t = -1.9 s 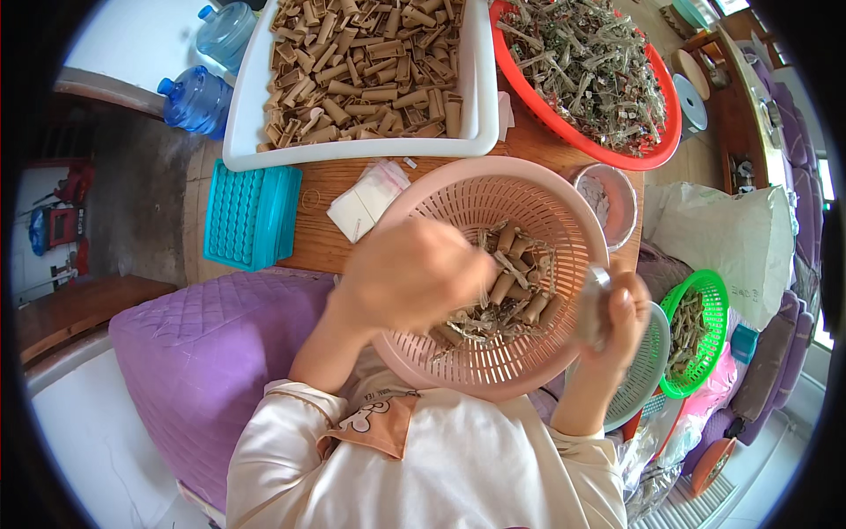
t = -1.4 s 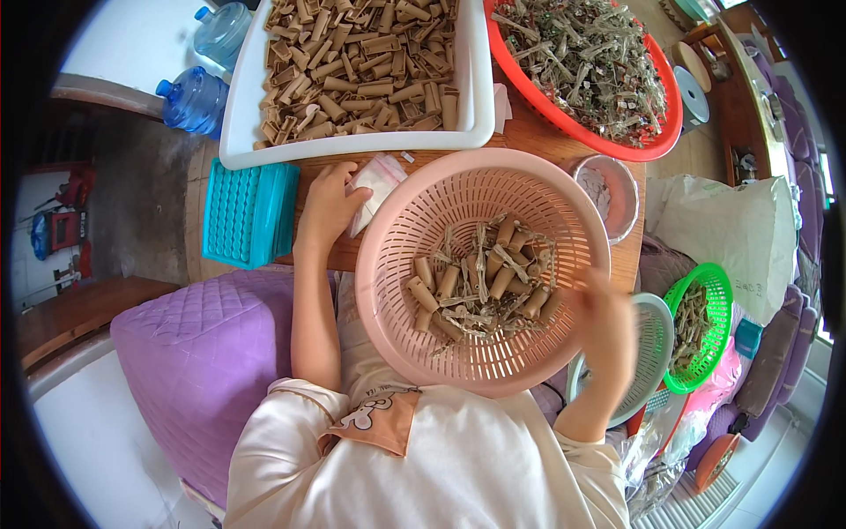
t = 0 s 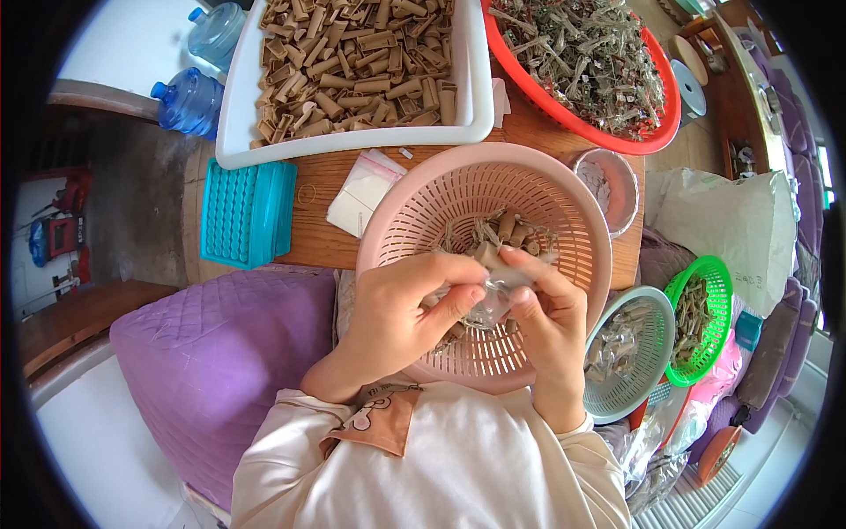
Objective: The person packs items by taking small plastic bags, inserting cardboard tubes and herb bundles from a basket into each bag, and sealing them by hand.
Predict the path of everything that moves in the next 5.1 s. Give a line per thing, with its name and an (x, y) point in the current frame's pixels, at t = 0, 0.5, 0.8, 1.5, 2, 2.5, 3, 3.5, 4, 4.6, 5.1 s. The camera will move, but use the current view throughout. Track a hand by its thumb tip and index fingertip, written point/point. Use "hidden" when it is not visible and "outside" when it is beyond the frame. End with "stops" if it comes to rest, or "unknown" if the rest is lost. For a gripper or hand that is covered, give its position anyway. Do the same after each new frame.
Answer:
small clear zip bag: (489, 299) (495, 266) (506, 274) (493, 279) (498, 277) (504, 273) (501, 268) (497, 263) (513, 314) (593, 294) hidden
brown cardboard tube: (494, 262) (619, 269) (568, 267) (520, 271) hidden hidden hidden (498, 266) (516, 317) hidden hidden
small silvery bundle: (502, 283) (559, 273) (522, 266) hidden hidden hidden hidden (480, 260) hidden hidden hidden
left hand: (479, 295)/(478, 279) (482, 299)/(472, 247) (487, 310)/(483, 256) (504, 301)/(496, 253) (508, 287)/(508, 254) (497, 276)/(487, 231) (485, 295)/(487, 286) (430, 244)/(435, 247) (501, 285)/(482, 278) (428, 245)/(419, 243) (364, 182)/(350, 171)
right hand: (513, 288)/(502, 253) (613, 286)/(641, 260) (562, 294)/(593, 262) (536, 278)/(553, 264) (503, 310)/(515, 256) (514, 262)/(505, 242) (496, 322)/(492, 302) (522, 276)/(515, 248) (537, 305)/(510, 280) (599, 296)/(610, 317) (613, 296)/(621, 282)

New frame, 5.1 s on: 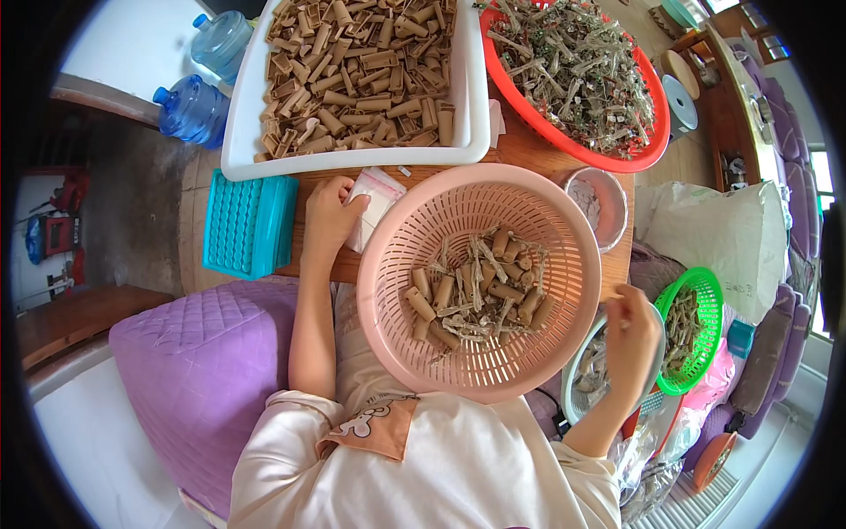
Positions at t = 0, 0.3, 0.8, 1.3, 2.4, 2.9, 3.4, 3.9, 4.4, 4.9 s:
small clear zip bag: (377, 201) (370, 199) (350, 217) (462, 273) (471, 339) (467, 278) (469, 296) (485, 300) (483, 302) (501, 287)
brown cardboard tube: hidden hidden (525, 246) (493, 279) (463, 295) (551, 275) (506, 275) (516, 294) (522, 307) hidden
small silvery bundle: hidden hidden (553, 231) (572, 299) (466, 272) (555, 253) (503, 252) (516, 274) (520, 289) (495, 293)
left hand: (364, 198)/(351, 187) (355, 180)/(347, 186) (347, 242)/(344, 233) (457, 275)/(501, 265) (466, 320)/(459, 268) (454, 276)/(454, 263) (471, 290)/(466, 255) (485, 308)/(480, 264) (506, 329)/(498, 266) (517, 319)/(511, 261)
right hand: (603, 309)/(610, 295) (499, 280)/(503, 260) (559, 251)/(559, 223) (583, 304)/(546, 283) (494, 287)/(483, 267) (587, 268)/(584, 252) (535, 269)/(539, 253) (550, 283)/(549, 272) (549, 291)/(552, 285) (521, 275)/(541, 253)

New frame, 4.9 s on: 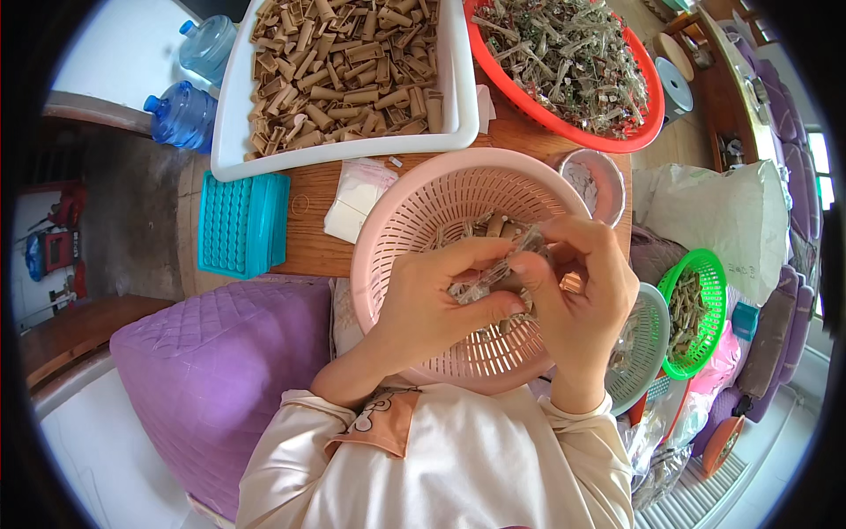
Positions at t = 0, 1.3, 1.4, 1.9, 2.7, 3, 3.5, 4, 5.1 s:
small clear zip bag: (496, 271) (482, 299) (480, 307) (487, 297) (489, 279) (481, 310) (477, 292) (494, 290) hidden
brown cardboard tube: hidden hidden hidden hidden (498, 278) (492, 287) (483, 302) (503, 295) hidden
left hand: (514, 305)/(505, 244) (484, 266)/(486, 231) (477, 266)/(488, 242) (457, 265)/(464, 250) (388, 210)/(387, 192) (477, 264)/(486, 244) (333, 158)/(335, 147) (477, 260)/(475, 250) (355, 184)/(343, 181)
right hand: (516, 258)/(534, 233) (499, 259)/(494, 235) (490, 276)/(486, 252) (498, 269)/(493, 251) (510, 259)/(495, 242) (495, 266)/(485, 250) (502, 289)/(490, 268) (529, 272)/(508, 254) (552, 264)/(561, 242)

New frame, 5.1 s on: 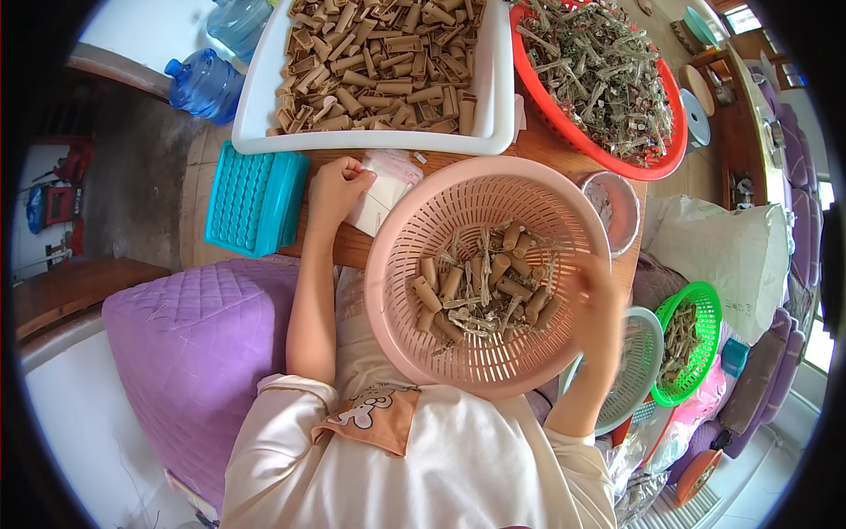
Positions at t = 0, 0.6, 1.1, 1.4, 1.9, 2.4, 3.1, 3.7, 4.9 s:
small clear zip bag: (386, 175) (352, 173) (406, 305) (479, 277) (507, 315) (493, 271) (493, 271) (482, 292) (510, 269)
brown cardboard tube: hidden hidden hidden (572, 221) (552, 246) (523, 250) (561, 258) (518, 289) (506, 305)
small silvery bundle: hidden hidden hidden hidden (530, 344) (524, 312) (514, 270) hidden hidden
left hand: (374, 175)/(361, 171) (344, 184)/(346, 183) (392, 302)/(421, 312) (446, 312)/(481, 285) (486, 317)/(488, 298) (465, 285)/(463, 254) (466, 293)/(471, 254) (496, 315)/(495, 272) (500, 277)/(495, 250)
right hand: (564, 280)/(575, 259) (516, 260)/(512, 238) (516, 248)/(512, 240) (557, 246)/(574, 242) (541, 277)/(561, 246) (528, 276)/(541, 233) (551, 282)/(573, 252) (533, 294)/(530, 266) (519, 269)/(507, 253)

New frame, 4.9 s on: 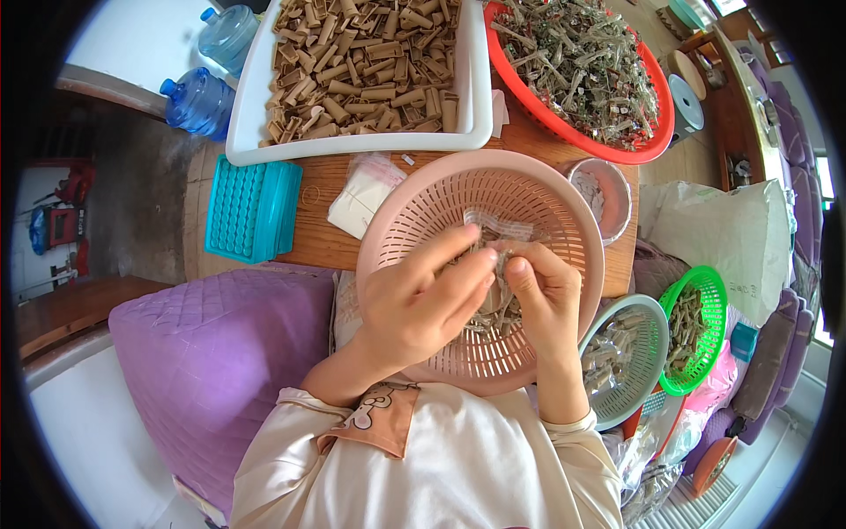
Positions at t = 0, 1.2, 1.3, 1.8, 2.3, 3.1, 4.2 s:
small clear zip bag: (497, 258) (489, 294) (486, 280) (551, 312) (586, 377) hidden hidden
brown cardboard tube: (494, 294) hidden hidden (548, 325) (584, 380) hidden hidden
large clear bag of packets: (653, 487) (653, 487) (653, 487) (653, 487) (653, 487) (644, 489) (806, 167)
left hand: (486, 266)/(477, 239) (483, 253)/(487, 240) (448, 217)/(449, 208) (538, 286)/(519, 279) (570, 347)/(582, 350) outside (80, 127)/(79, 128)
right hand: (507, 259)/(495, 244) (500, 268)/(498, 252) (503, 279)/(498, 265) (575, 300)/(569, 287) (606, 348)/(602, 366) (629, 475)/(641, 485) unknown

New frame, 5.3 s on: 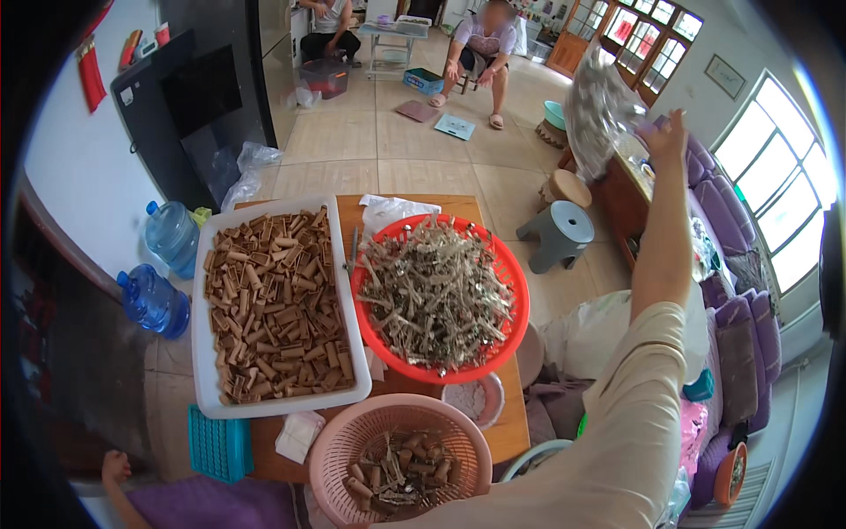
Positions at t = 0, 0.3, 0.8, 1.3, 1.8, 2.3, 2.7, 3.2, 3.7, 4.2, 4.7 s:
large clear bag of packets: (601, 112) (460, 109) stops
small silvery bundle: hidden hidden hidden hidden hidden hidden hidden hidden (390, 454) (376, 455) (370, 446)
left hand: (138, 415)/(140, 423) (135, 426)/(136, 432) (126, 447)/(128, 450) (196, 409)/(193, 384) (262, 303)/(270, 294) (272, 270)/(263, 267) (278, 303)/(270, 292) (319, 423)/(320, 407) (397, 471)/(401, 459) (365, 466)/(377, 458) (363, 461)/(358, 460)
right hand: (673, 110)/(663, 113) (687, 134)/(675, 128) (700, 209)/(695, 203) (686, 282)/(680, 275) (543, 467)/(547, 455) (534, 482)/(540, 472) (546, 465)/(549, 459) (428, 430)/(437, 423) (415, 473)/(417, 467) (409, 491)/(408, 468) (410, 488)/(404, 471)

